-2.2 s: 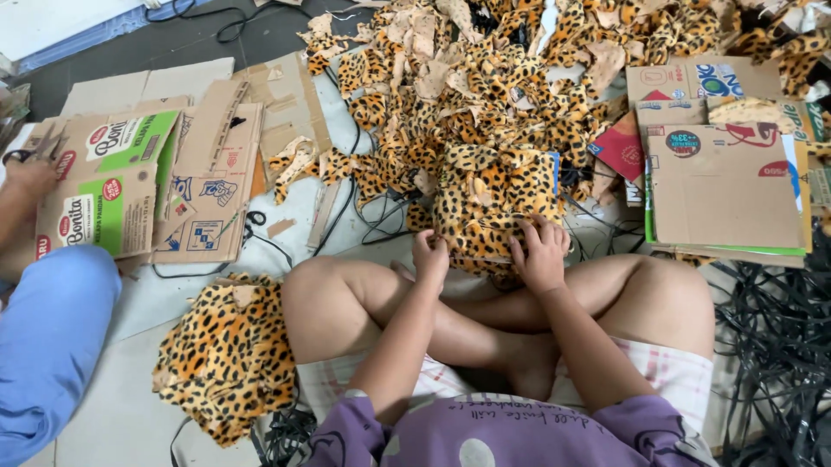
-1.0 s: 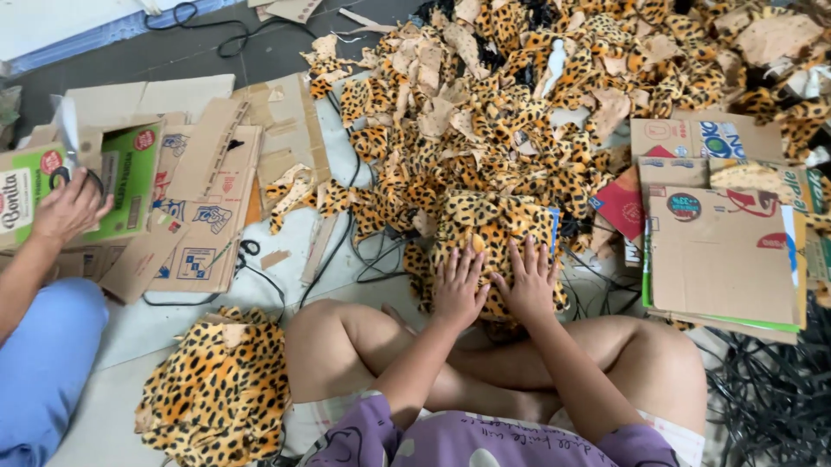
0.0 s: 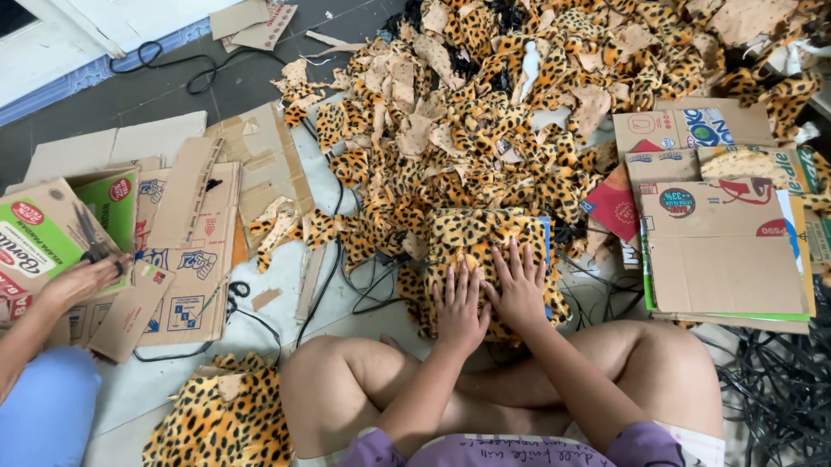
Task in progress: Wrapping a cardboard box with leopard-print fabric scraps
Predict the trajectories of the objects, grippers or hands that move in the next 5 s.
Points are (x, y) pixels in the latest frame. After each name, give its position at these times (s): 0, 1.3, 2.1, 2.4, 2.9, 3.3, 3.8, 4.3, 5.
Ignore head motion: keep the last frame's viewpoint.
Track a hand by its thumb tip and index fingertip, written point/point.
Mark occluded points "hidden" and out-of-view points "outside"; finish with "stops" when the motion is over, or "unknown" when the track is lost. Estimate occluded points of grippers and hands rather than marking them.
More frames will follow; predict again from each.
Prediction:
narrow leopard-print fabric scrap: hidden (461, 146) (479, 287) (489, 301) (491, 295) (492, 290) (488, 288) hidden hidden
left hand: (488, 305)/(478, 269) (448, 181)/(446, 161) (464, 296)/(456, 285) (475, 316)/(462, 298) (478, 294)/(474, 291) (481, 292)/(477, 283) (490, 298)/(479, 276) (472, 292)/(460, 267) (472, 294)/(460, 268)
right hand: (480, 281)/(493, 248) (459, 144)/(465, 140) (496, 298)/(501, 280) (509, 314)/(518, 293) (511, 298)/(508, 298) (510, 293)/(509, 282) (492, 303)/(492, 277) (467, 268)/(472, 248) (471, 265)/(474, 255)

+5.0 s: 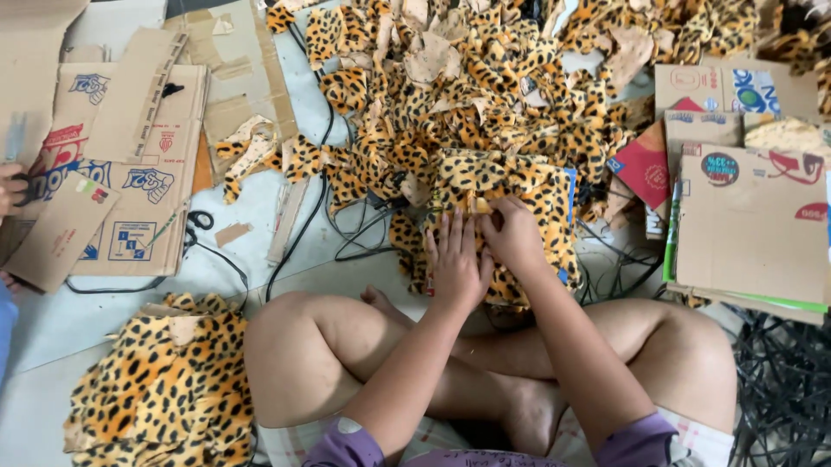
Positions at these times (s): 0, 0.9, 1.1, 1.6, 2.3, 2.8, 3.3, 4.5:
left hand: (485, 251)/(474, 219) (487, 249)/(477, 220) (488, 248)/(478, 217) (489, 248)/(476, 215) (493, 238)/(481, 199) (494, 227)/(487, 187) (479, 209)/(450, 176) (505, 235)/(510, 200)
right hand: (484, 218)/(488, 208) (485, 222)/(487, 200) (485, 212)/(495, 202) (501, 205)/(514, 195) (504, 216)/(516, 186) (498, 217)/(517, 181) (518, 214)/(545, 176) (506, 229)/(528, 196)

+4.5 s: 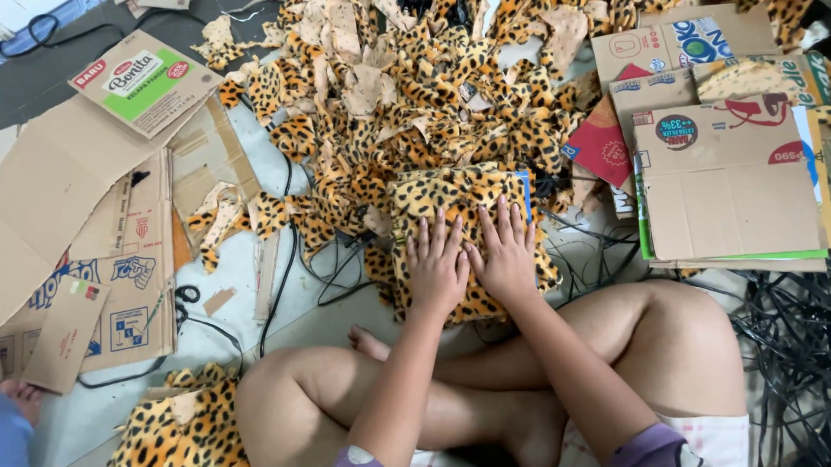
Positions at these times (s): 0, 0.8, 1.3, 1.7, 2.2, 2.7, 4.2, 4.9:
orange leopard-print fabric scrap: hidden hidden hidden (411, 143) (448, 132) (475, 225) (467, 232) (467, 232)
left hand: (464, 252)/(460, 217) (462, 253)/(459, 219) (435, 189)/(430, 170) (389, 141)/(386, 128) (423, 133)/(414, 109) (457, 249)/(436, 229) (467, 249)/(456, 222) (461, 246)/(447, 214)
right hand: (466, 244)/(480, 206) (463, 243)/(478, 207) (460, 196)/(467, 167) (413, 150)/(409, 141) (438, 112)/(435, 109) (502, 237)/(506, 213) (474, 251)/(482, 217) (472, 239)/(492, 195)

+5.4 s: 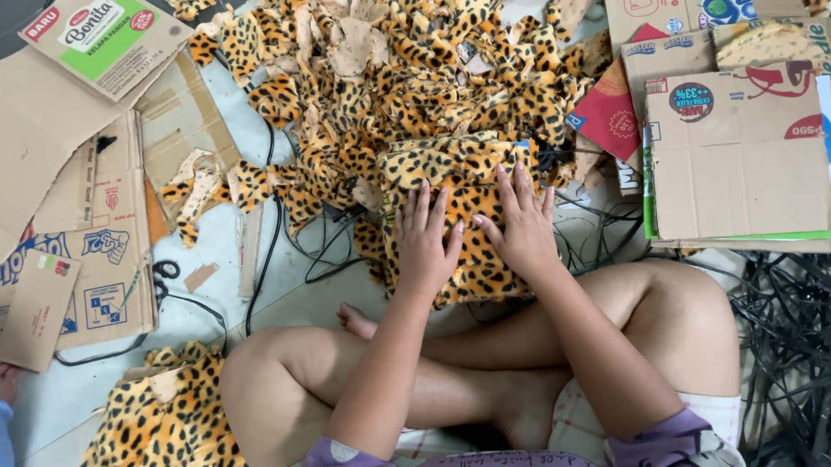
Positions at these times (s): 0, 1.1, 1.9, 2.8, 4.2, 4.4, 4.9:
orange leopard-print fabric scrap: hidden hidden hidden hidden (422, 196) (433, 226) (422, 213)
left hand: (460, 223)/(446, 189) (386, 207)/(378, 203) (433, 208)/(418, 173) (356, 194)/(338, 161) (324, 201)/(360, 180) (401, 254)/(400, 223) (413, 257)/(412, 254)
right hand: (472, 215)/(498, 166) (464, 221)/(476, 179) (453, 226)/(463, 182) (417, 204)/(415, 174) (421, 193)/(428, 203) (431, 217)/(448, 225) (433, 195)/(433, 182)

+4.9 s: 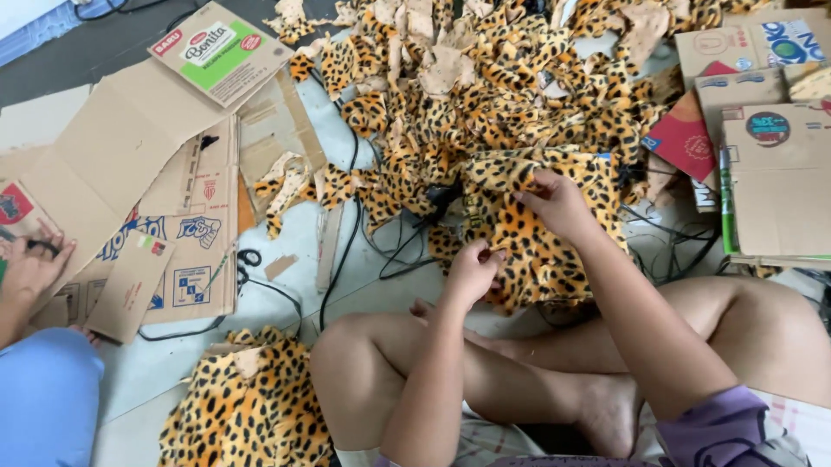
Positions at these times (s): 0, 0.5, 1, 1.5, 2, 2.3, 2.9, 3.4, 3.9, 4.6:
orange leopard-print fabric scrap: (504, 217) (487, 203) (485, 200) (497, 199) stops
left hand: (503, 252)/(498, 251) (482, 242)/(472, 239) (502, 241)/(485, 216) (507, 233)/(484, 202) (541, 245)/(519, 208) (545, 238)/(528, 203) (545, 243)/(533, 208) (532, 242)/(505, 204) (545, 248)/(521, 209) (543, 245)/(517, 207)
right hand: (518, 200)/(518, 188) (487, 180)/(491, 166) (488, 174)/(491, 166) (536, 207)/(541, 195) (554, 248)/(571, 206) (562, 232)/(573, 192) (541, 231)/(554, 194) (641, 205)/(641, 178) (561, 236)/(576, 198) (555, 235)/(571, 197)

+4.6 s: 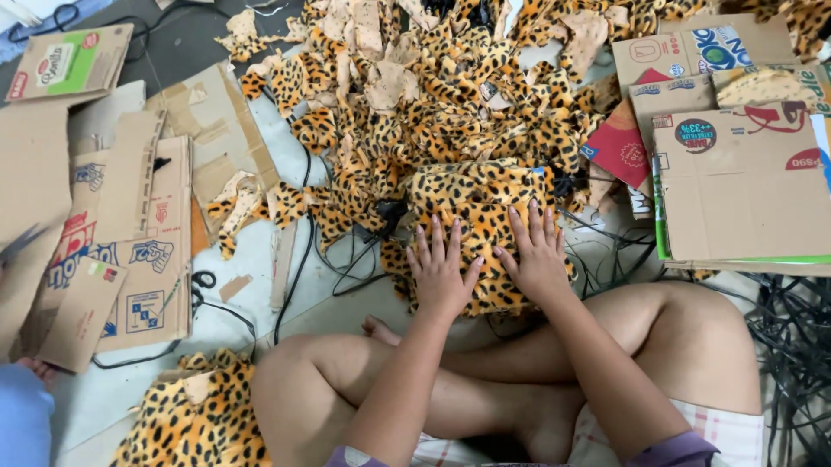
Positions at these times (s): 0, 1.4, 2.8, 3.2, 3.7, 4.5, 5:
pale leopard-print fabric scrap: hidden (452, 121) (521, 229) (511, 251) (515, 259) (533, 270) (528, 273)
left hand: (482, 258)/(456, 221) (442, 138)/(441, 120) (511, 233)/(511, 220) (493, 263)/(485, 249) (509, 275)/(487, 246) (517, 300)/(501, 257) (517, 301)/(506, 261)
right hand: (495, 247)/(510, 208) (467, 122)/(459, 113) (582, 217)/(565, 216) (538, 251)/(541, 223) (534, 246)/(541, 223) (546, 265)/(546, 229) (548, 271)/(550, 253)

